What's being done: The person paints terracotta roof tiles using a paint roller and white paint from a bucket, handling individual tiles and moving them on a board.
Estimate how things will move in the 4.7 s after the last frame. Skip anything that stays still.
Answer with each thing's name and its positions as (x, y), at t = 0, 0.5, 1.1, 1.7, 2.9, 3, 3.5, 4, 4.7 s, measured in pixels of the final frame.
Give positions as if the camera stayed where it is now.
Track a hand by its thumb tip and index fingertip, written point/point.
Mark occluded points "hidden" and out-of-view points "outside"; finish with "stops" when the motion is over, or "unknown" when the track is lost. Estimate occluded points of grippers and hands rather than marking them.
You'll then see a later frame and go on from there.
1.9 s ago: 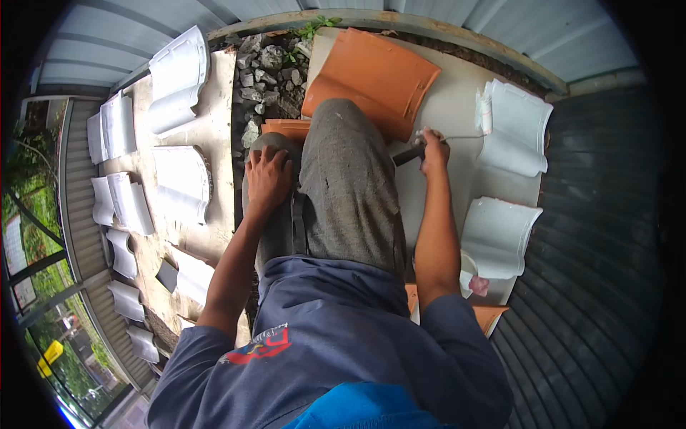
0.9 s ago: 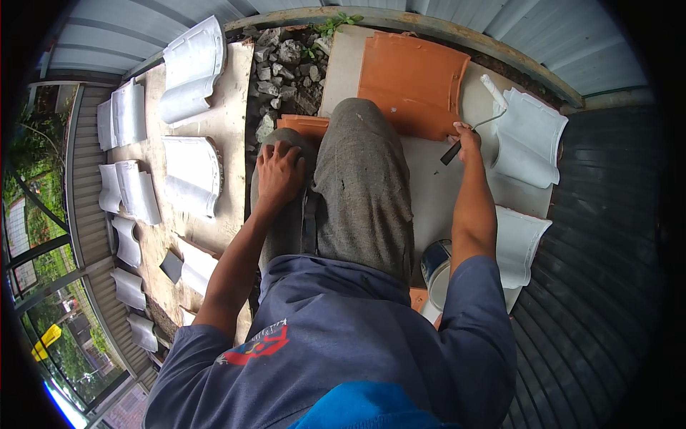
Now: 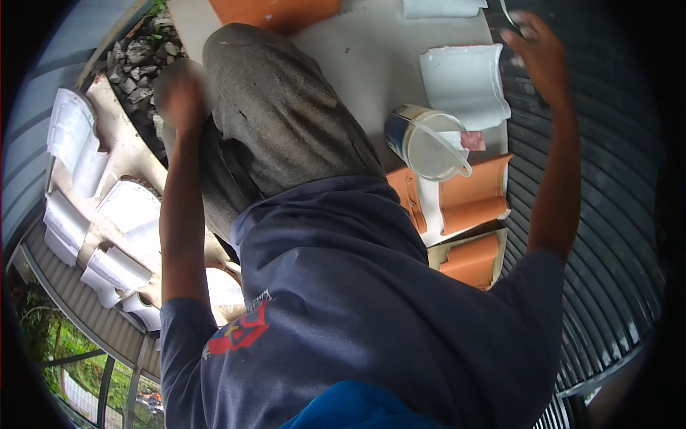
small paint roller with black handle: (509, 17) (487, 143) (463, 135) (477, 133) (488, 138) (493, 148) (493, 58) outside outside
left hand: (201, 87)/(189, 70) (223, 73)/(218, 62) (228, 68)/(214, 56) (228, 70)/(217, 57) (226, 74)/(216, 59) (227, 73)/(217, 59) (211, 96)/(205, 82) (198, 111)/(182, 104) (201, 109)/(184, 101)
right hand: (505, 30)/(509, 13) (520, 169)/(519, 158) (488, 147)/(481, 139) (505, 150)/(507, 147) (525, 164)/(516, 150) (528, 167)/(521, 152) (507, 86)/(496, 74) (358, 7)/(355, 10) (373, 2)/(369, 1)

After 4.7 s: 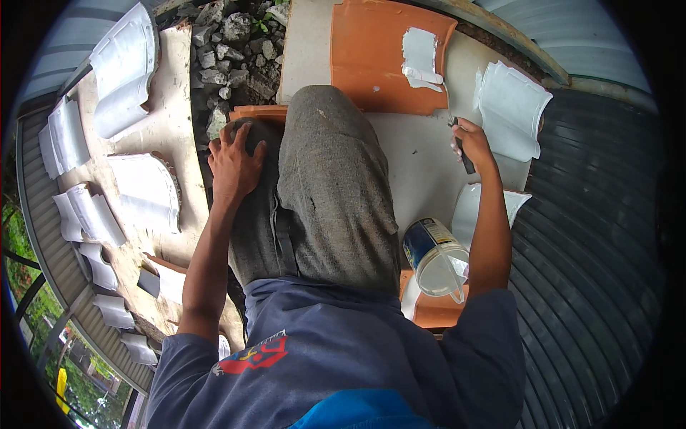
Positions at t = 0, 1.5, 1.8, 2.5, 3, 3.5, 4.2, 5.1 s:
small paint roller with black handle: (449, 113) (448, 116) (463, 126) (459, 106) (465, 88) (468, 124) (500, 102) (449, 12)
terracotta roof tile: (390, 58) (386, 51) (387, 50) (382, 48) (388, 50) (380, 47) (408, 49) (432, 39)
left hand: (261, 146)/(247, 126) (347, 59)/(342, 66) (353, 53)/(354, 59) (329, 41)/(336, 48) (336, 49)/(333, 66) (341, 61)/(337, 70) (417, 93)/(406, 69) (430, 109)/(436, 90)
right hand: (454, 127)/(450, 120) (435, 152)/(440, 151) (449, 151)/(454, 150) (458, 120)/(451, 126) (464, 98)/(458, 105) (469, 140)/(464, 149) (497, 143)/(492, 131) (441, 34)/(452, 16)

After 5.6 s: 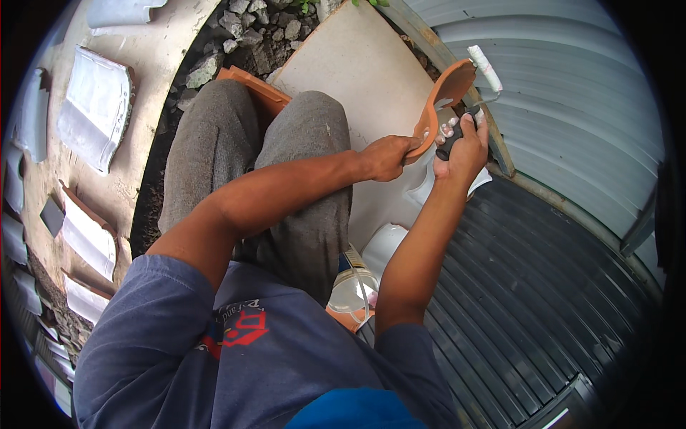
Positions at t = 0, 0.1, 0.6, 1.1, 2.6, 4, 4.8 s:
small paint roller with black handle: (477, 104) (474, 104) (467, 127) (469, 116) (465, 227) (420, 235) (435, 252)
terracotta roof tile: (439, 105) (440, 104) (440, 110) (441, 113) (449, 119) (449, 111) (422, 105)
left hand: (398, 159)/(425, 142) (399, 159)/(426, 142) (398, 163)/(430, 144) (399, 181)/(427, 145) (426, 141)/(442, 145) (421, 105)/(438, 139) (388, 69)/(409, 111)
right hand: (466, 115)/(470, 106) (458, 114)/(464, 106) (451, 151)/(465, 139) (455, 138)/(468, 124) (449, 273)/(458, 248) (395, 273)/(411, 253) (412, 275)/(428, 260)

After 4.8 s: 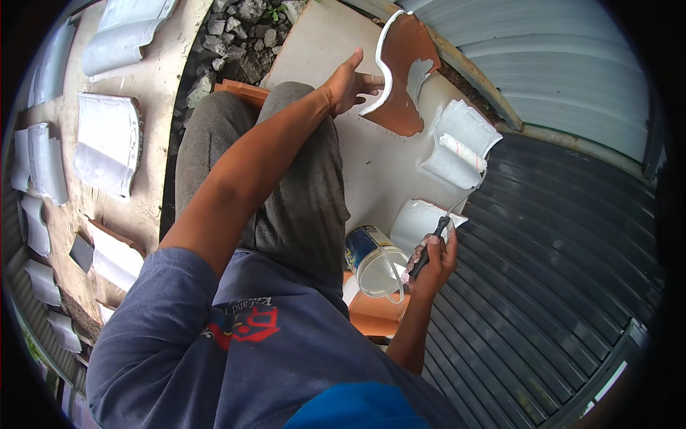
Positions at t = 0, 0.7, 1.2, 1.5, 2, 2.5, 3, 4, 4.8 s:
small paint roller with black handle: (452, 210) (433, 204) (418, 182) (399, 166) (397, 91) (384, 116) (380, 119) (373, 81) (378, 60)
terracotta roof tile: (402, 73) (380, 61) (373, 63) (387, 59) stops
left hand: (360, 48)/(393, 82) (323, 35)/(340, 62) (311, 46)/(308, 58) (239, 87)/(235, 72) (231, 107)/(221, 89) (231, 103)/(223, 88) stops
right hand: (433, 238)/(448, 221) (410, 237)/(421, 224) (402, 219)/(412, 206) (389, 193)/(394, 179) (389, 105)/(393, 96) (378, 134)/(383, 124) (373, 139)/(378, 127) (367, 97)/(370, 89) (371, 75)/(374, 69)

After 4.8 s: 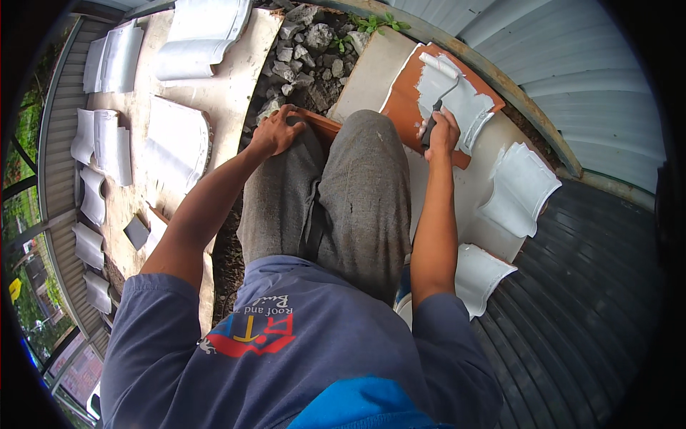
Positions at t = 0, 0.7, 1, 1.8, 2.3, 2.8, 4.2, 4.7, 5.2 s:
small paint roller with black handle: (442, 98) (436, 86) (435, 86) (431, 96) (432, 85) (429, 89) (423, 142) (445, 100) (447, 89)
right hand: (434, 113)/(439, 106) (425, 99)/(426, 94) (424, 97)/(431, 94) (422, 109)/(424, 104) (422, 98)/(424, 94) (420, 103)/(424, 98) (424, 161)/(424, 152) (435, 116)/(438, 111) (438, 102)/(442, 98)

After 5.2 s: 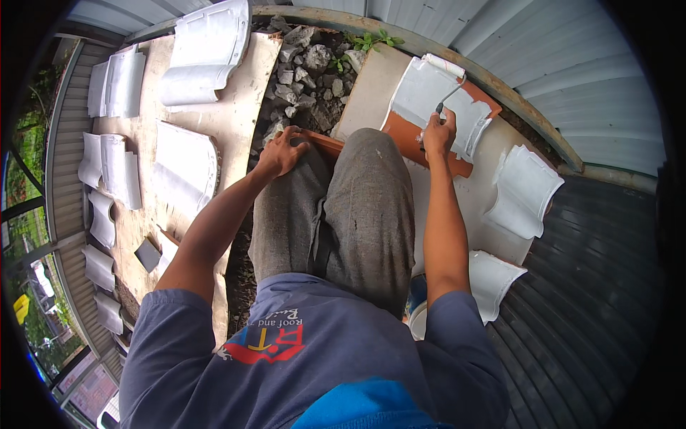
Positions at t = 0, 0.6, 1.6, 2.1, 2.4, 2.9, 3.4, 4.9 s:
small paint roller with black handle: (444, 100) (475, 80) (468, 77) (479, 81) (504, 102) (532, 127) (485, 153) (481, 138)
right hand: (436, 114)/(440, 110) (493, 99)/(488, 92) (493, 90)/(487, 84) (502, 92)/(497, 89) (525, 113)/(519, 110) (550, 140)/(548, 134) (485, 178)/(492, 170) (478, 157)/(482, 157)

